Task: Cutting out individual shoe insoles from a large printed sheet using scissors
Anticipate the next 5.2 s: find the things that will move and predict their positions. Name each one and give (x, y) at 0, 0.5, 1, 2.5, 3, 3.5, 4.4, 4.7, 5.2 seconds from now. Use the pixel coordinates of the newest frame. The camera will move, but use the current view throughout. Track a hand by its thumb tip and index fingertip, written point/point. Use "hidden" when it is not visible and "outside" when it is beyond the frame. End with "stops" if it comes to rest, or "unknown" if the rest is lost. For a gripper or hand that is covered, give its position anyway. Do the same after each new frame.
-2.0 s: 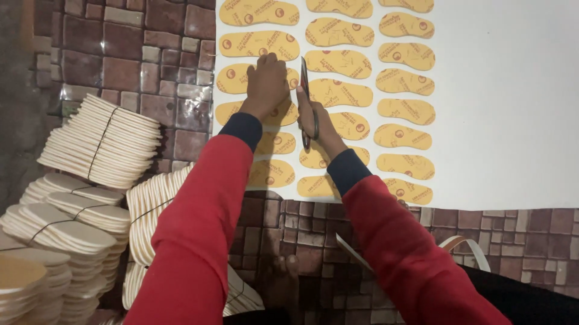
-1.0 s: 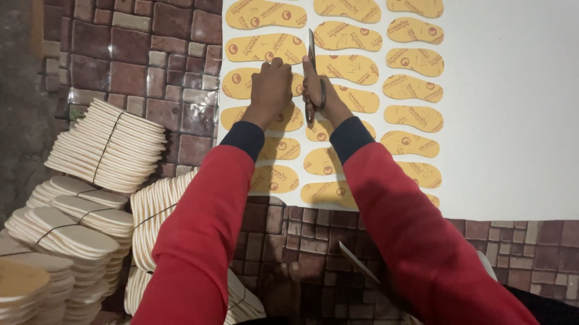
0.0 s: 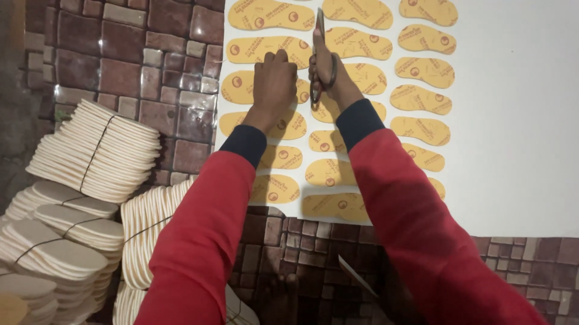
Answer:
large metal scissors: (320, 56) (321, 48) (324, 26) (324, 0) (323, 10) outside outside outside outside
left hand: (283, 76)/(288, 82) (267, 51)/(269, 47) (264, 33)/(253, 2) (265, 36)/outside (257, 0)/outside outside stops
right hand: (314, 27)/(321, 64) (313, 25)/(322, 57) (314, 9)/(320, 45) outside/(309, 26) (323, 8)/(313, 27) outside/(310, 21) outside/(311, 14) outside/(312, 5) outside

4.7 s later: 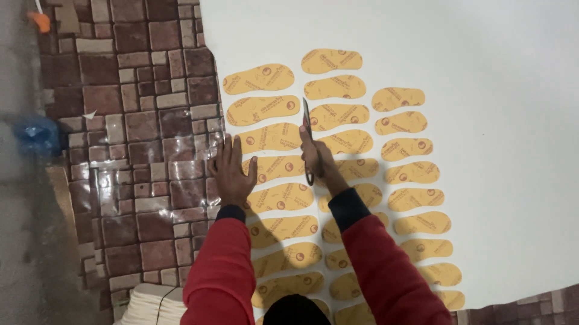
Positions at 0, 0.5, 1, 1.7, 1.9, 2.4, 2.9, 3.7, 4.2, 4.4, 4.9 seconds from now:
large metal scissors: (309, 139) (311, 130) (311, 120) (308, 111) (311, 109) (321, 91) (322, 82) (322, 66) (316, 54) (316, 53) (310, 51)
right hand: (301, 129)/(302, 153) (300, 121)/(305, 151) (300, 110)/(304, 137) (299, 100)/(303, 126) (303, 98)/(309, 123) (316, 87)/(324, 106) (314, 83)/(329, 96) (313, 79)/(331, 86) (310, 74)/(327, 72) (308, 74)/(332, 68) (308, 72)/(328, 64)

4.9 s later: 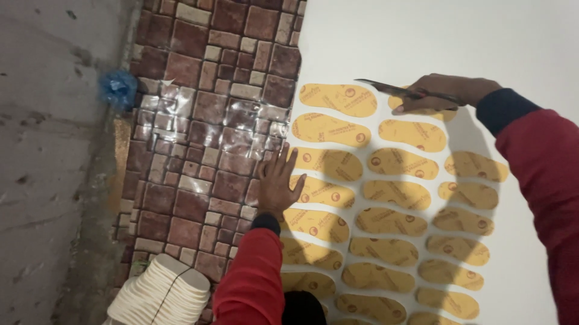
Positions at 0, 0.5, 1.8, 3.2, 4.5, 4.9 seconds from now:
large metal scissors: (407, 92) (393, 88) (347, 78) (357, 163) outside outside
left hand: (304, 176)/(296, 150) (304, 175)/(296, 151) (305, 176)/(296, 151) (305, 172)/(297, 149) outside outside
right hand: (395, 113)/(420, 111) (383, 108)/(411, 98) (343, 100)/(357, 86) (364, 178)/(374, 176) outside outside

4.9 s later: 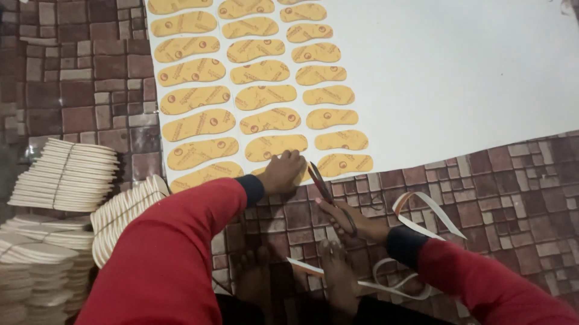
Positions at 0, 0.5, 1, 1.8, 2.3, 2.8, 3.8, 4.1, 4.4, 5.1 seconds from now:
large metal scissors: (327, 196) (332, 207) (332, 211) (328, 189) (328, 192) (325, 182) (324, 162) (323, 154) (320, 153) (313, 133)
large white sheet with yellow insoles: (344, 83) (348, 93) (347, 95) (349, 88) (345, 92) (346, 84) (344, 89) stops
right hand: (316, 200)/(320, 211) (323, 207)/(327, 226) (319, 208)/(321, 227) (314, 183)/(310, 203) (318, 188)/(322, 210) (317, 171)/(321, 192) (312, 151)/(315, 176) (312, 146)/(319, 167) (310, 146)/(319, 168) (301, 119)/(298, 144)

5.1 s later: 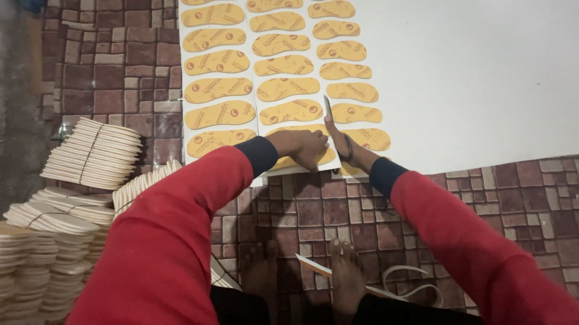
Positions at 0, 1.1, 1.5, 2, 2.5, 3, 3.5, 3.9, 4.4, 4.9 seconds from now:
large metal scissors: (335, 129) (332, 113) (341, 109) (335, 98) (328, 89) (326, 74) (330, 83) (325, 71) (325, 78) (322, 64)
large white sheet with yellow insoles: (369, 87) (363, 84) (359, 83) (358, 79) (358, 78) (359, 43) (357, 54) stops
left hand: (316, 173)/(321, 147) (313, 168)/(319, 140) (310, 166)/(310, 145) (315, 166)/(317, 142) (313, 161)/(319, 135) (318, 155)/(322, 129) (315, 97)/(309, 87) (296, 50)/(281, 38) (306, 75)/(298, 57) (305, 70)/(300, 51)
right hand: (324, 113)/(318, 139) (324, 94)/(312, 118) (330, 93)/(339, 115) (322, 89)/(332, 111) (317, 80)/(310, 104) (317, 65)/(314, 92) (320, 82)/(328, 92) (312, 62)/(320, 84) (316, 66)/(319, 93) (313, 50)/(315, 78)

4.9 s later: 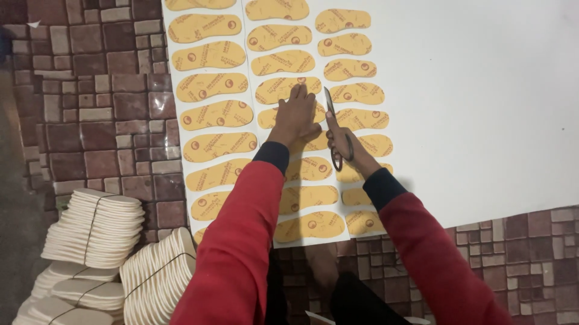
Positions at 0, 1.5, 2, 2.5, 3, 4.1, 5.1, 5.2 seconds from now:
large metal scissors: (336, 126) (335, 102) (333, 94) (330, 83) (326, 76) (326, 64) (320, 42) (323, 45)
right hand: (327, 113)/(328, 139) (315, 91)/(326, 123) (320, 78)/(329, 106) (317, 73)/(326, 99) (316, 57)/(319, 86) (314, 43)/(318, 72) (309, 29)/(315, 55) (312, 32)/(317, 57)

